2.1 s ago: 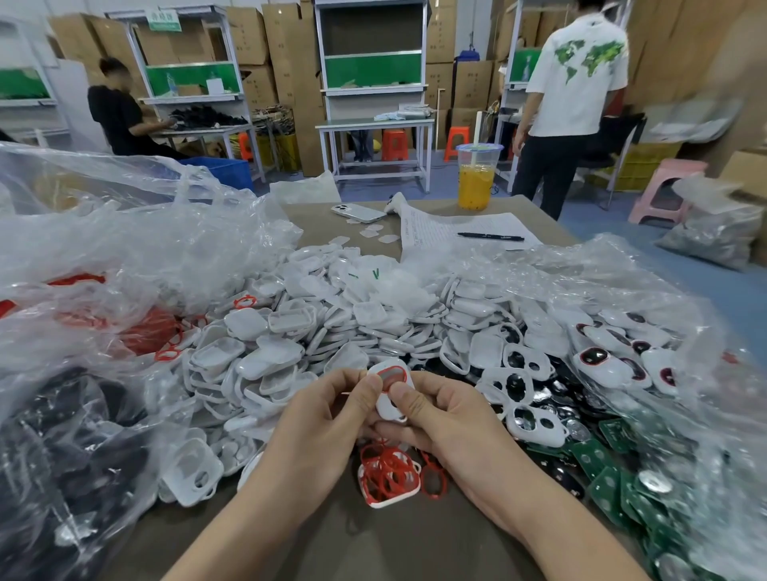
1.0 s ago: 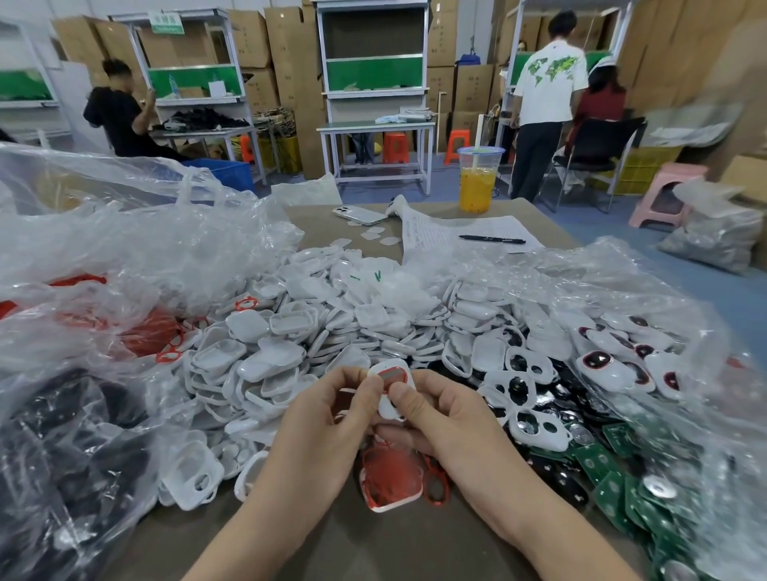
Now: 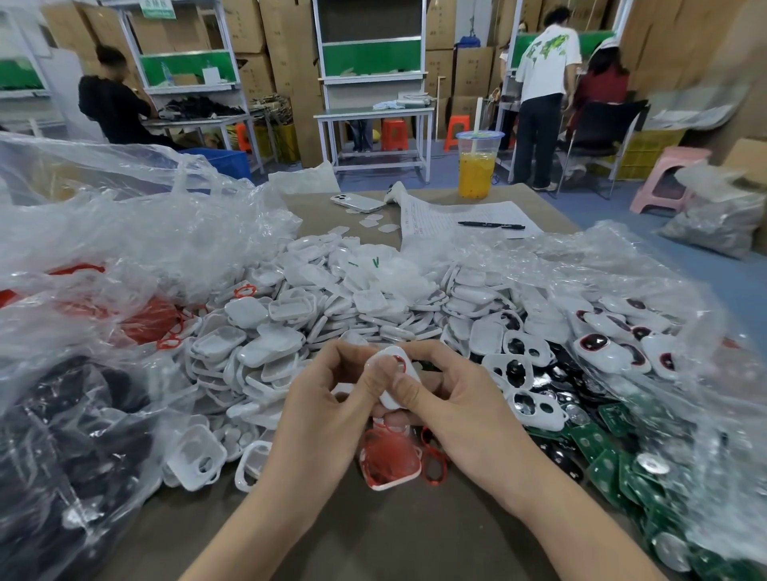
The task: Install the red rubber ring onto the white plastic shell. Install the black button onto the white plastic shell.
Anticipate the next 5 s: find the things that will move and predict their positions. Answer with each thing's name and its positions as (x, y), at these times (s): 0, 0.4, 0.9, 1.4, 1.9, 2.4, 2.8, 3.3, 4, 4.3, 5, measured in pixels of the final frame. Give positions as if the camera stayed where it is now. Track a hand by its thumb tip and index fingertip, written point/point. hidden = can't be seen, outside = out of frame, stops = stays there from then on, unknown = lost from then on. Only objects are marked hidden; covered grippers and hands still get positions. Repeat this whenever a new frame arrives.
white plastic shell: (392, 376) (400, 378) (454, 345) (448, 350) (473, 339) (470, 341) (464, 344) (476, 334) (490, 340) (483, 339) (432, 361)
red rubber ring: (397, 364) (401, 369) (455, 333) (449, 337) (473, 327) (470, 329) (465, 331) (476, 325) (492, 330) (485, 329) (461, 345)
white plastic shell: (391, 462) (391, 462) hidden hidden hidden (396, 428) (415, 458) (390, 460) hidden hidden (376, 495)
bunch of red rubber rings: (389, 452) (389, 452) (391, 448) (390, 438) (378, 433) (370, 420) hidden hidden (320, 441) stops
left hand: (391, 355)/(391, 364) (393, 360)/(389, 367) (435, 478)/(422, 430) (424, 441)/(426, 425) (416, 429)/(408, 428) (398, 396)/(411, 395) (419, 414)/(423, 395) (442, 442)/(419, 449) (474, 402)/(448, 385) (451, 407)/(449, 401) (399, 342)/(411, 339)
right hand: (389, 370)/(381, 355) (391, 374)/(389, 360) (450, 334)/(459, 308) (444, 338)/(445, 310) (469, 330)/(477, 295) (463, 331)/(470, 298) (455, 334)/(459, 300) (467, 324)/(472, 302) (479, 319)/(485, 311) (474, 319)/(475, 309) (412, 353)/(405, 336)

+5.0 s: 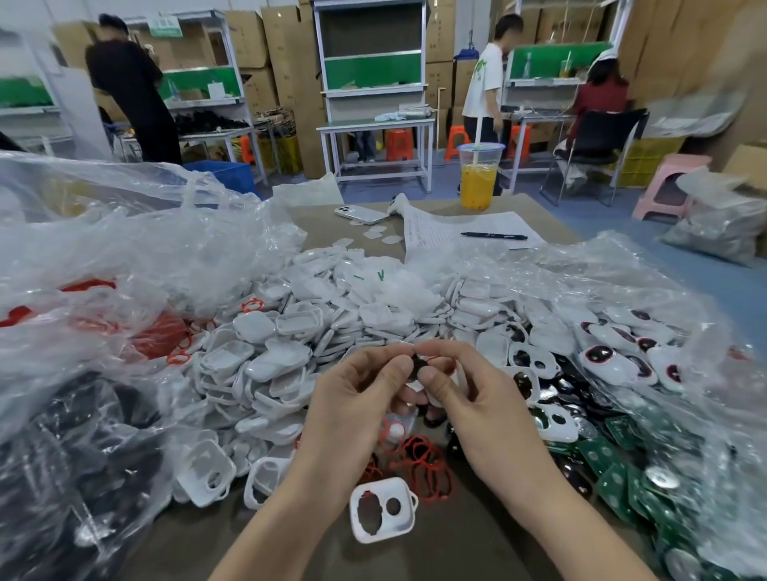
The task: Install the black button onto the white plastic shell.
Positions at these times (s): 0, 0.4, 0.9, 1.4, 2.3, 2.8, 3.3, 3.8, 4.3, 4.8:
white plastic shell: (439, 376) (456, 377) (474, 374) (465, 378) (431, 363) (443, 357) (430, 365) (415, 372) stops
red rubber ring: (467, 360) (452, 371) hidden hidden (433, 354) (448, 348) (424, 353) hidden hidden hidden
black oval button: (416, 365) (414, 366) (425, 347) (417, 349) (412, 362) (404, 355) (423, 367) (418, 362) stops
left hand: (406, 357)/(417, 354) (400, 355)/(415, 349) (416, 359)/(421, 329) (416, 354)/(421, 336) (401, 361)/(414, 347) (397, 353)/(403, 345) (415, 363)/(419, 357) (409, 361)/(411, 359) (410, 358)/(405, 342) (409, 357)/(409, 343)
right hand: (418, 368)/(411, 351) (412, 382)/(415, 349) (434, 355)/(429, 334) (432, 354)/(419, 342) (426, 363)/(408, 350) (444, 352)/(427, 330) (441, 346)/(408, 353) (422, 366)/(394, 351) stops

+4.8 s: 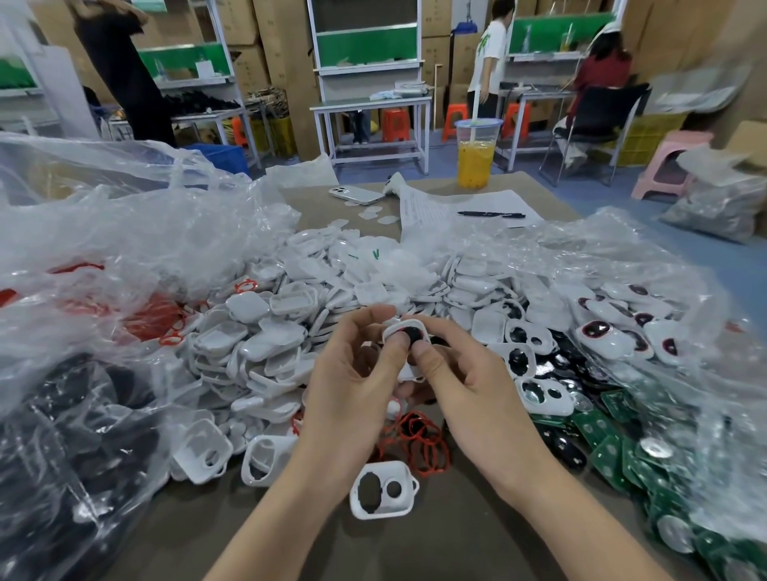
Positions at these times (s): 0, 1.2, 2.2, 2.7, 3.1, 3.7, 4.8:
white plastic shell: (406, 347) (493, 317) (438, 350) (441, 350) (438, 348) (438, 350) (442, 340)
black oval button: (410, 335) (495, 302) (441, 336) (441, 337) (438, 336) (437, 337) (449, 335)
left hand: (403, 332)/(403, 318) (394, 348)/(404, 338) (306, 432)/(308, 412) (351, 399)/(353, 385) (334, 389)/(340, 387) (320, 407)/(318, 401) (385, 335)/(399, 332)
right hand: (417, 342)/(393, 322) (489, 301)/(494, 297) (425, 328)/(419, 315) (429, 332)/(421, 320) (427, 329)/(418, 319) (424, 330)/(417, 322) (442, 323)/(438, 321)

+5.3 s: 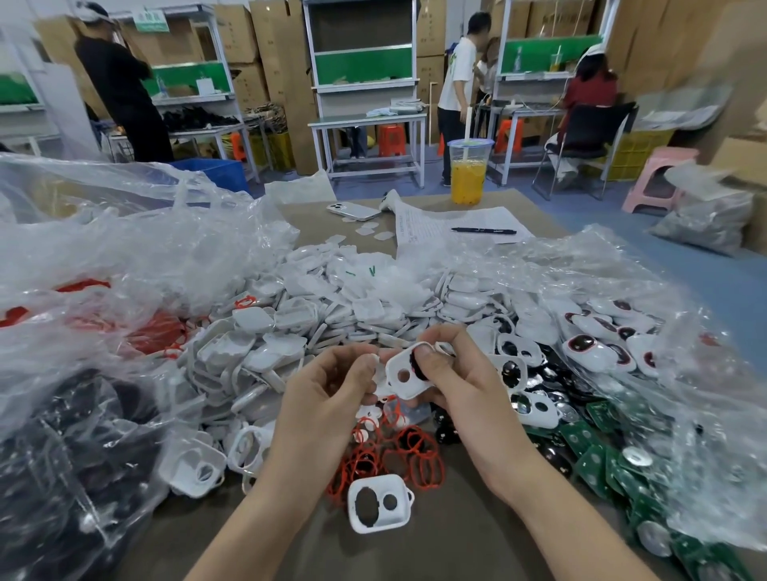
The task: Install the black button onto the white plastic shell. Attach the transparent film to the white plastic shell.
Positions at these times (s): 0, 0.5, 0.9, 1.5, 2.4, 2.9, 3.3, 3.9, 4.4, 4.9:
white plastic shell: (411, 370) (413, 368) (415, 359) (401, 365) (397, 366) (402, 374) (414, 365) (468, 471) (474, 493) (474, 493)
black oval button: (422, 362) (423, 360) (429, 354) (411, 363) (408, 364) (407, 366) (421, 358) (477, 469) (484, 489) (484, 489)
left hand: (370, 356)/(381, 354) (363, 356)/(375, 353) (375, 358)/(381, 357) (385, 359)/(391, 356) (385, 362)/(390, 338) (386, 365)/(395, 365) (408, 396)/(401, 374) (463, 510)/(453, 493) (382, 447)/(395, 428) (417, 393)/(407, 373)
right hand: (419, 349)/(414, 348) (420, 344)/(415, 346) (424, 346)/(424, 343) (407, 352)/(413, 349) (403, 352)/(412, 350) (397, 367)/(406, 353) (411, 361)/(417, 343) (482, 398)/(470, 387) (508, 385)/(493, 373) (483, 356)/(461, 345)

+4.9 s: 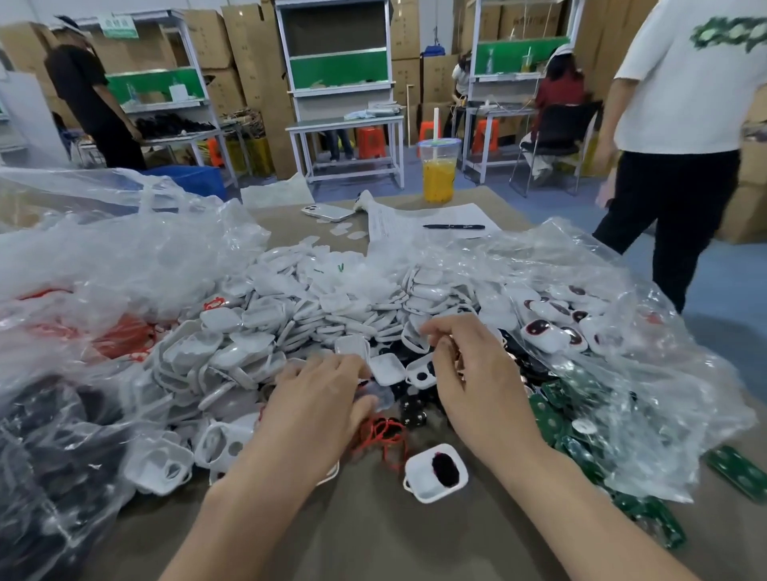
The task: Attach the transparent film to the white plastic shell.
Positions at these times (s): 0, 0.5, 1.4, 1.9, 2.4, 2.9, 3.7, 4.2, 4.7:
transparent film: (376, 394) (375, 369) (384, 355) (381, 357) (389, 365) (388, 367) (391, 366) (394, 372) (395, 373)
left hand: (381, 383)/(372, 365) (377, 368)/(372, 370) (370, 362)/(369, 333) (365, 359)/(366, 338) (377, 374)/(383, 343) (378, 376)/(382, 343) (373, 350)/(383, 359) (383, 382)/(391, 361) (373, 372)/(386, 354)
right hand: (441, 343)/(420, 334) (393, 359)/(381, 352) (401, 348)/(398, 346) (400, 353)/(404, 359) (397, 356)/(397, 356) (396, 359)/(398, 361) (397, 370)/(404, 365) (412, 360)/(399, 367) (409, 362)/(398, 353)

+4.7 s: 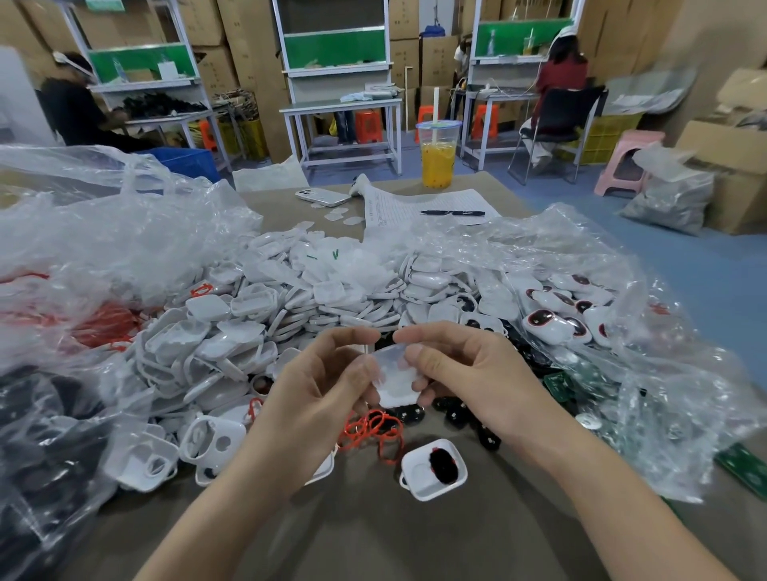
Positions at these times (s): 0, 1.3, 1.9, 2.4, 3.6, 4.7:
transparent film: (392, 364) (411, 377) (425, 427) (439, 459) (437, 465) (433, 470)
left hand: (369, 363)/(382, 345) (408, 401)/(402, 386) (420, 452)/(413, 452) (430, 478)/(424, 484) (438, 489)/(433, 489) (412, 482)/(409, 483)
right hand: (407, 353)/(395, 343) (411, 352)/(395, 346) (467, 412)/(441, 400) (455, 487)/(425, 411) (443, 491)/(423, 421) (443, 494)/(444, 470)

